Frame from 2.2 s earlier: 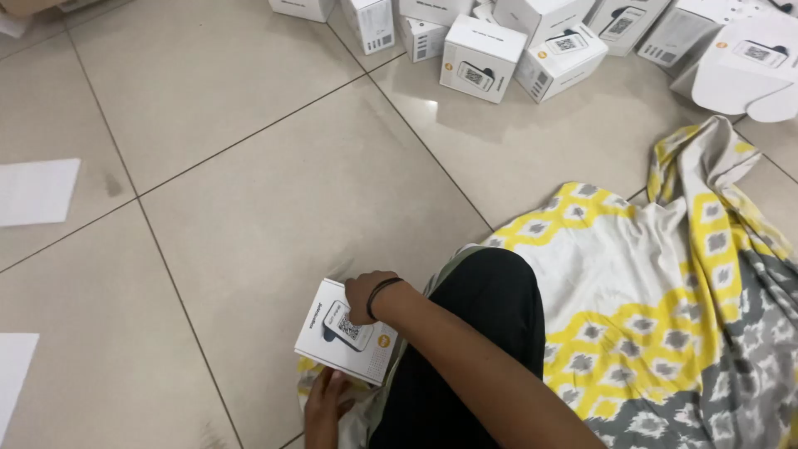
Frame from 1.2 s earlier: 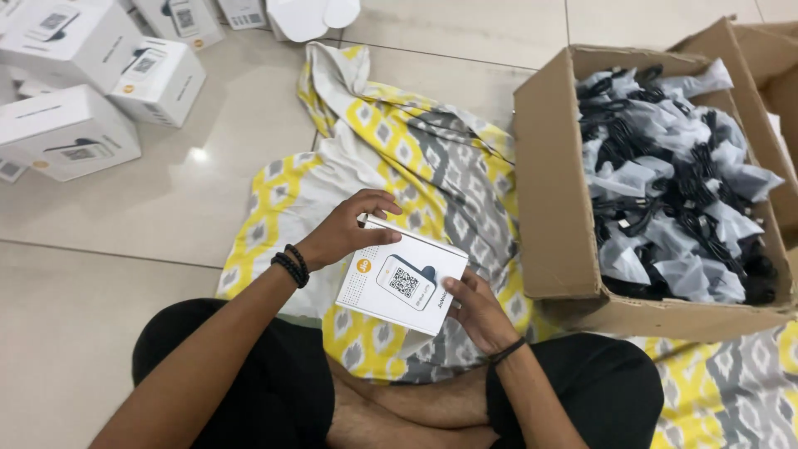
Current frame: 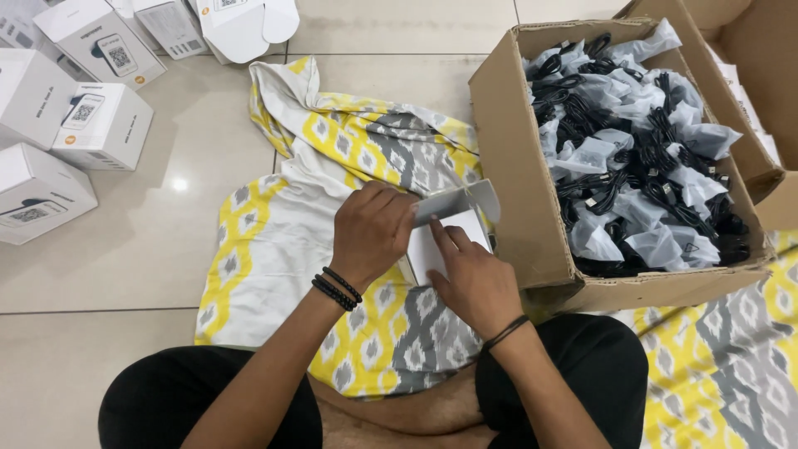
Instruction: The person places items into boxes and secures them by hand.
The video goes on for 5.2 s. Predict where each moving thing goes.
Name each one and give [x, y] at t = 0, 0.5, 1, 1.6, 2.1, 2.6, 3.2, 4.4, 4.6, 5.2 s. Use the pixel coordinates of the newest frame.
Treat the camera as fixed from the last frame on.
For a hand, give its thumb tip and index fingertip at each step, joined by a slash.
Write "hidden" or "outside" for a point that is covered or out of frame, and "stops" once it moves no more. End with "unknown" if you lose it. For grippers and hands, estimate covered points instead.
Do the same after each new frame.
white product box with QR print: [446, 237] [449, 270] [433, 269] [433, 273] [436, 268] [440, 270] [440, 261] stops
white cardboard insert: hidden hidden [440, 263] [445, 221] [332, 241] [320, 239] stops
coiled black USB cable: hidden hidden hidden hidden [575, 200] [483, 229] [445, 269] hidden hidden hidden
left hand: [411, 206]/[412, 197] [435, 266]/[431, 265] [423, 274]/[420, 246] [424, 251]/[408, 197] [338, 246]/[318, 211] [401, 243]/[398, 218] [584, 223]/[587, 218] [423, 230]/[419, 239] [424, 255]/[422, 256] [410, 264]/[413, 248]
right hand: [431, 276]/[436, 222] [436, 321]/[447, 314] [425, 325]/[425, 323] [420, 324]/[424, 312] [573, 198]/[580, 194] [497, 247]/[493, 226] [482, 266]/[493, 245] [429, 296]/[430, 251] [438, 290]/[431, 266] [438, 264]/[443, 277]

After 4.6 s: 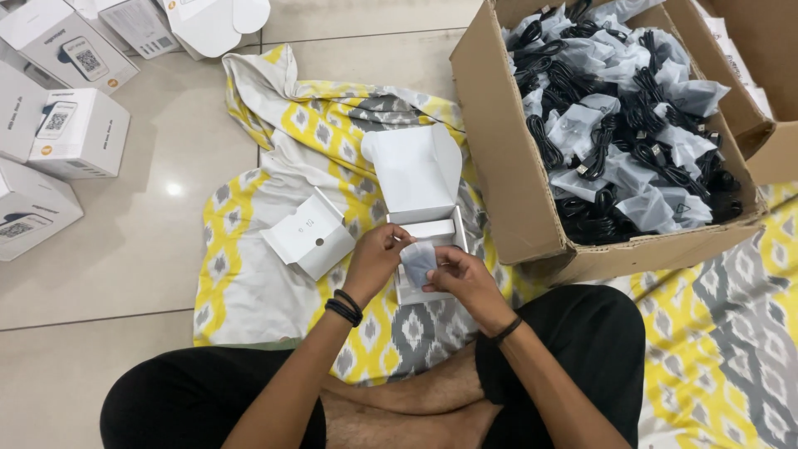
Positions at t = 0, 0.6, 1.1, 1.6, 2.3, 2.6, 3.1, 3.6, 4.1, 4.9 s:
white cardboard insert: [309, 236] [309, 236] [309, 236] [309, 236] [309, 236] [309, 236] [303, 236] [431, 253] [432, 252] [426, 250]
coiled black USB cable: hidden hidden [439, 245] hidden hidden hidden [406, 245] hidden hidden hidden
adapter in translucent bag: [419, 263] [424, 249] [465, 256] [425, 247] [423, 241] [424, 243] [425, 246] hidden hidden hidden
left hand: [414, 243]/[412, 244] [400, 254]/[403, 237] [425, 260]/[425, 259] [401, 239]/[400, 235] [399, 241]/[401, 231] [398, 249]/[401, 229] [307, 265]/[281, 249] [397, 279]/[398, 254] [414, 275]/[395, 248] [409, 277]/[384, 224]
right hand: [429, 277]/[420, 254] [430, 251]/[436, 263] [480, 260]/[475, 257] [430, 246]/[433, 253] [430, 240]/[431, 240] [429, 253]/[440, 228] [333, 243]/[336, 209] [468, 256]/[473, 237] [457, 264]/[459, 236] [467, 271]/[463, 230]

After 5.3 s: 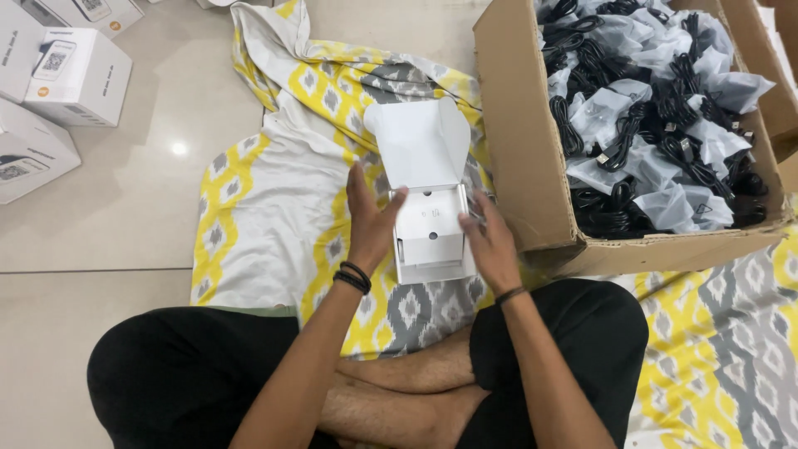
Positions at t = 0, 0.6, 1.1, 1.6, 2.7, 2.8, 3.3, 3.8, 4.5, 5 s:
white product box with QR print: [431, 229] [447, 224] [449, 224] [452, 221] [443, 228] [444, 227] [444, 217] [438, 234] [435, 213] [436, 214]
left hand: [411, 197]/[363, 158] [374, 180]/[408, 180] [404, 202]/[414, 179] [402, 196]/[409, 174] [420, 234]/[414, 203] [420, 222]/[411, 194] [400, 194]/[404, 176] [422, 238]/[415, 210] [379, 215]/[378, 179] [377, 208]/[381, 179]
right hand: [458, 222]/[480, 191] [524, 179]/[474, 180] [516, 191]/[477, 181] [525, 187]/[483, 170] [485, 215]/[471, 200] [494, 207]/[476, 189] [499, 197]/[483, 170] [468, 220]/[469, 197] [501, 214]/[479, 185] [506, 216]/[479, 185]

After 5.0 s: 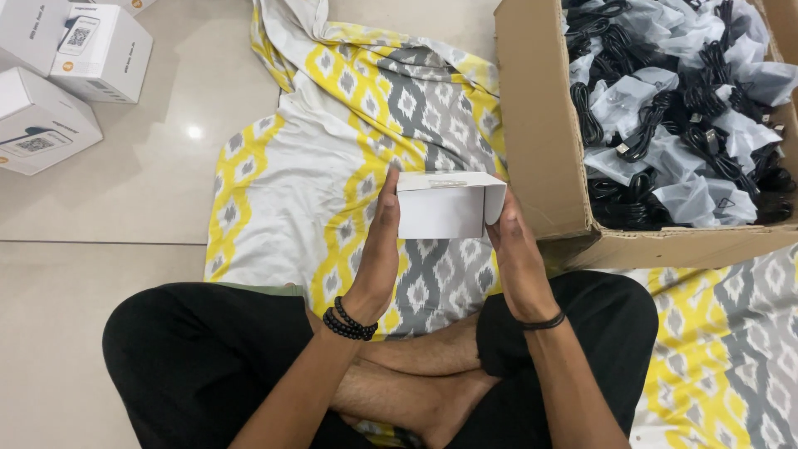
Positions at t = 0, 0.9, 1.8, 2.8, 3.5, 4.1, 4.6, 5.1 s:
white product box with QR print: [446, 206] outside hidden hidden outside stops
white product box with QR print: hidden hidden hidden outside [426, 191] [448, 176] [442, 201] [442, 203]
left hand: [388, 197]/[393, 169] [671, 275]/[717, 189] [216, 369]/[195, 337] outside [430, 264]/[434, 195] [444, 220]/[444, 213] [447, 161]/[447, 151] [433, 207]/[441, 167]
right hand: [517, 210]/[491, 178] outside [355, 307]/[349, 259] outside/[31, 356] [485, 211]/[459, 203] [442, 240]/[454, 210] [436, 254]/[437, 236] [431, 255]/[439, 239]

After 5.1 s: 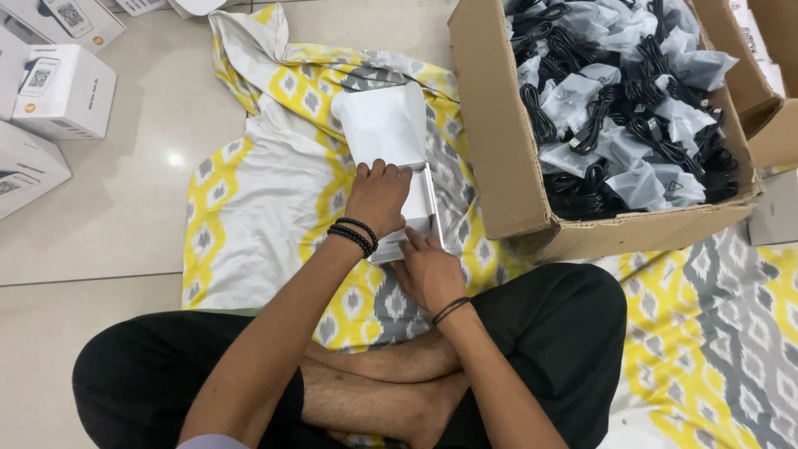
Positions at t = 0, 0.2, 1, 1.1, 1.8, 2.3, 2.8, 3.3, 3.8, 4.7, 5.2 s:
white product box with QR print: [405, 212] [406, 217] [400, 213] [400, 213] [400, 213] [400, 213] [400, 213] [396, 210] [395, 212] [391, 202] [391, 202]
white cardboard insert: [409, 200] [416, 182] [281, 209] [281, 209] [281, 209] [281, 209] [281, 209] [281, 209] [281, 209] [309, 180] [399, 207]
coiled black USB cable: [594, 122] [594, 122] [596, 121] [601, 116] [488, 195] [425, 200] [365, 204] [365, 204] [365, 204] [365, 204] hidden
adapter in translucent bag: [570, 102] [570, 102] [570, 102] [570, 102] [545, 41] [362, 217] [392, 234] [396, 206] [397, 204] hidden hidden
left hand: [397, 217]/[401, 177] [405, 204]/[406, 152] [421, 173]/[424, 149] [478, 158]/[484, 136] [547, 60]/[540, 26] [361, 234]/[363, 189] [381, 231]/[389, 221] [372, 227]/[373, 199] [375, 229]/[372, 197] [290, 231]/[260, 202] [367, 233]/[365, 207]
right hand: [398, 265]/[406, 247] [397, 265]/[406, 244] [619, 124]/[621, 114] [591, 134]/[607, 119] [489, 217]/[500, 195] [379, 212]/[373, 190] [395, 250]/[399, 219] [399, 201]/[403, 211] [403, 194]/[410, 193] [341, 190]/[348, 159] [435, 213]/[441, 190]

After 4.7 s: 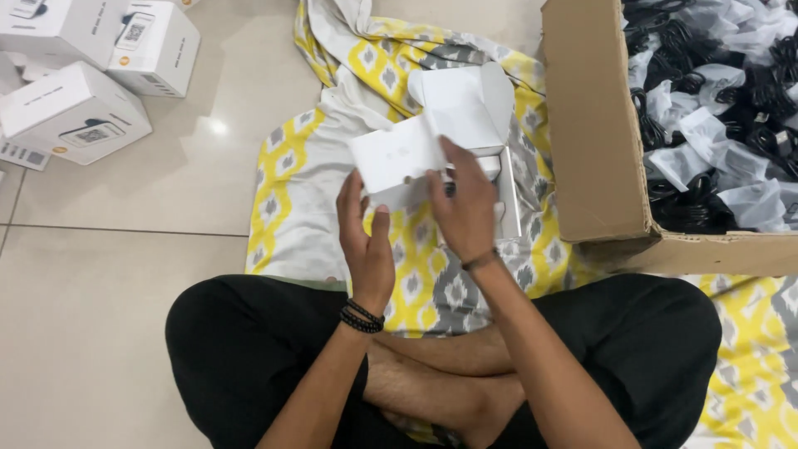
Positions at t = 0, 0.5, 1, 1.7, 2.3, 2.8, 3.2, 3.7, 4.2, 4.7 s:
white product box with QR print: [480, 193] [480, 193] [474, 192] [479, 185] [491, 186] [478, 205] [494, 190] [639, 168] outside hidden
white cardboard insert: [399, 158] [484, 196] [477, 189] [474, 188] hidden hidden hidden hidden hidden hidden
left hand: [376, 208]/[348, 175] [449, 218]/[448, 191] [461, 217]/[455, 174] [399, 99]/[430, 94] [441, 157]/[452, 137] [466, 207]/[435, 176] [439, 177]/[446, 143] [568, 238]/[560, 156] outside [265, 391]/[257, 360]
right hand: [430, 172]/[442, 140] [521, 206]/[530, 183] [502, 221]/[522, 175] [586, 118]/[528, 116] [566, 155]/[532, 141] [505, 198]/[518, 169] [574, 183]/[541, 150] [675, 242]/[694, 182] outside [347, 354]/[343, 297]

